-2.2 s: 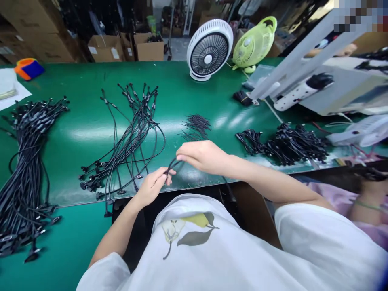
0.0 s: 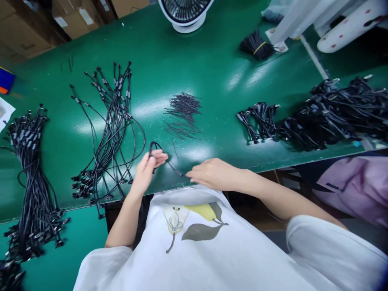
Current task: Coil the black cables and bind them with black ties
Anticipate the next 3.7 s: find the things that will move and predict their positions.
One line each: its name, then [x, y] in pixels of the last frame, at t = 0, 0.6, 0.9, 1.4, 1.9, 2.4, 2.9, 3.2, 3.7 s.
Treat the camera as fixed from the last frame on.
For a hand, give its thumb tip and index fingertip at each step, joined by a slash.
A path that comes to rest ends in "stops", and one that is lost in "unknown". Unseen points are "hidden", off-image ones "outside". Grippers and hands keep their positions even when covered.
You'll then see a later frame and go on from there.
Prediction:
black cable: [159, 151] [174, 160] [175, 158] [180, 159] [182, 170] [182, 166] [181, 168] [185, 169] [170, 159]
left hand: [155, 158]/[160, 154] [171, 166]/[173, 175] [177, 169]/[178, 164] [184, 170]/[185, 165] [180, 171]/[186, 175] [184, 169]/[187, 174] [184, 165]/[188, 170] [188, 171]/[189, 178] [173, 164]/[174, 167]
right hand: [192, 175]/[189, 174] [182, 143]/[180, 151] [174, 156]/[173, 150] [170, 154]/[172, 149] [169, 156]/[169, 152] [180, 130]/[171, 145] [179, 134]/[177, 139] [178, 137]/[176, 148] [199, 143]/[200, 143]

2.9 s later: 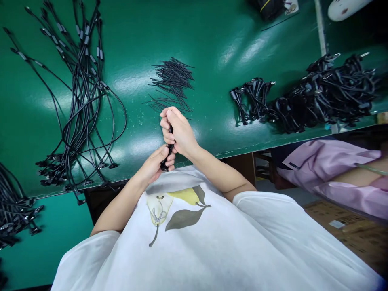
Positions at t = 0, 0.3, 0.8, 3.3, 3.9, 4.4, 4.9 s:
black cable: [168, 150] [172, 151] [155, 140] [155, 133] [159, 127] [161, 130] [171, 126]
black twist tie: hidden hidden [183, 121] hidden hidden [164, 134] [171, 125]
left hand: [171, 146]/[175, 152] [175, 153]/[176, 161] [158, 145]/[160, 149] unknown
right hand: [165, 109]/[164, 116] [165, 113]/[162, 127] [188, 122]/[189, 123] [162, 138]/[166, 142] [164, 136]/[166, 141] [165, 137]/[168, 140] [168, 127]/[166, 135]

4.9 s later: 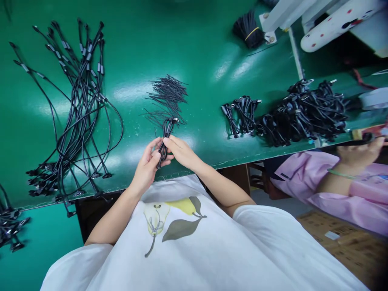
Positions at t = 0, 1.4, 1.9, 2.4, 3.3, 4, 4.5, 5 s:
black cable: [166, 139] [171, 143] [170, 143] [167, 139] [166, 141] [167, 140] [154, 139] [136, 153]
black twist tie: [166, 138] hidden hidden hidden hidden hidden [156, 141] [139, 154]
left hand: [163, 153]/[160, 140] [171, 170]/[167, 160] [163, 162]/[161, 162] [169, 164]/[160, 158] [161, 164]/[153, 157] [163, 161]/[156, 157] [160, 162]/[152, 156] [127, 144]/[140, 148]
right hand: [163, 140]/[160, 147] [170, 117]/[167, 130] [162, 123]/[164, 127] [165, 118]/[166, 118] [167, 115]/[168, 119] [167, 116]/[169, 117] [160, 147]/[158, 141] [152, 159]/[153, 158]

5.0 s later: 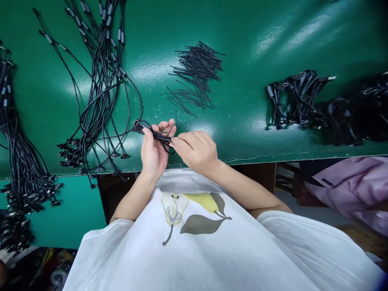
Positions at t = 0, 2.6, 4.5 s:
black cable: [155, 136] [331, 83] hidden
black cable: hidden [56, 99] [156, 67]
left hand: [146, 124]/[160, 130] [97, 134]/[101, 124] [104, 148]/[109, 146]
right hand: [173, 144]/[172, 143] [300, 81]/[319, 62] unknown

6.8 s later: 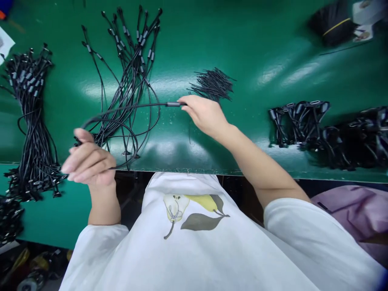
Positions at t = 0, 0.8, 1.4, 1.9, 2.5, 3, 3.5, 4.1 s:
black cable: [118, 110] [131, 117] [174, 135] [180, 139] [182, 139] [181, 146] [160, 133] [162, 136]
left hand: [60, 145]/[70, 131] [106, 129]/[113, 117] [168, 135]/[173, 142] [187, 156]/[184, 140] [182, 150]/[182, 141] [192, 156]/[189, 163] [168, 134]/[166, 137] [177, 140]/[175, 140]

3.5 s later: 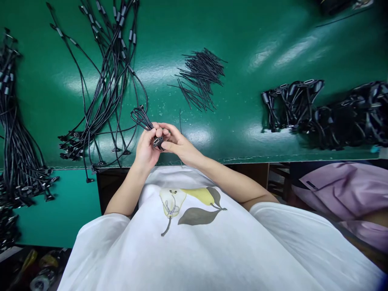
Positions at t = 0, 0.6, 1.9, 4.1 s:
black cable: [147, 127] [149, 130] [177, 138] [167, 125]
black twist tie: [180, 121] [180, 121] [180, 121] [159, 133]
left hand: [155, 127]/[154, 130] [164, 133]/[163, 133] [180, 144]/[180, 151] [167, 140]/[173, 145]
right hand: [160, 145]/[157, 126] [167, 148]/[157, 130] [185, 139]/[184, 136] [169, 126]/[173, 129]

